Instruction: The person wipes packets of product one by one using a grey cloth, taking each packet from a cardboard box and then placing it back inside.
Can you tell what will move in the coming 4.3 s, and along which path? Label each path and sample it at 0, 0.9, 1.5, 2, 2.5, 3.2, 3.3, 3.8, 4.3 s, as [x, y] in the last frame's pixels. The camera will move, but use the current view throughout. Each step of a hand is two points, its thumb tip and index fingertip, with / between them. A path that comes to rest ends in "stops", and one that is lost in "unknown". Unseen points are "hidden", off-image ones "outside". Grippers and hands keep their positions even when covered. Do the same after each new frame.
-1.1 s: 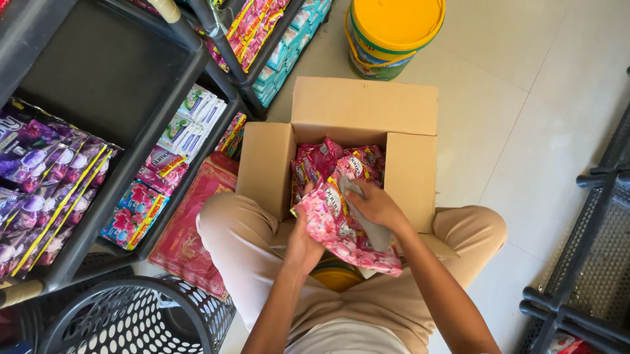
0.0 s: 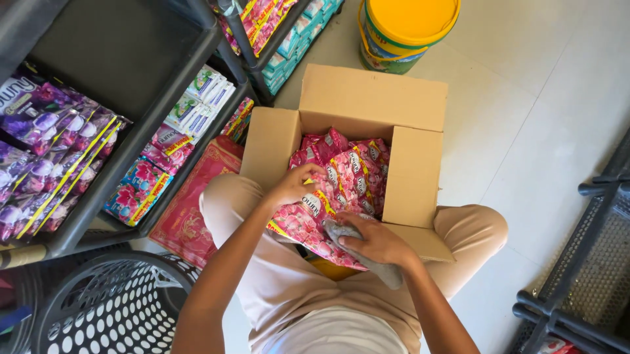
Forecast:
pink Downy sachet strip: [323, 206] [328, 176] [312, 192] [312, 202] [327, 195] [311, 181] [308, 183] [310, 193] [313, 194]
grey cloth: [362, 251] [389, 227] [331, 259] [321, 285] [369, 206] [329, 211] [331, 208] [338, 206] [336, 209]
left hand: [321, 186]/[324, 173] [296, 142]/[295, 125] [265, 232]/[261, 216] [318, 242]/[331, 240] [344, 220]/[358, 210] [319, 215]/[343, 205] [321, 215]/[345, 206] [319, 219]/[348, 209] [315, 219]/[340, 209]
right hand: [342, 241]/[339, 216] [377, 208]/[383, 192] [338, 263]/[335, 245] [333, 296]/[319, 262] [379, 196]/[382, 185] [332, 227]/[336, 209] [334, 222]/[338, 205] [340, 221]/[343, 206] [338, 224]/[340, 209]

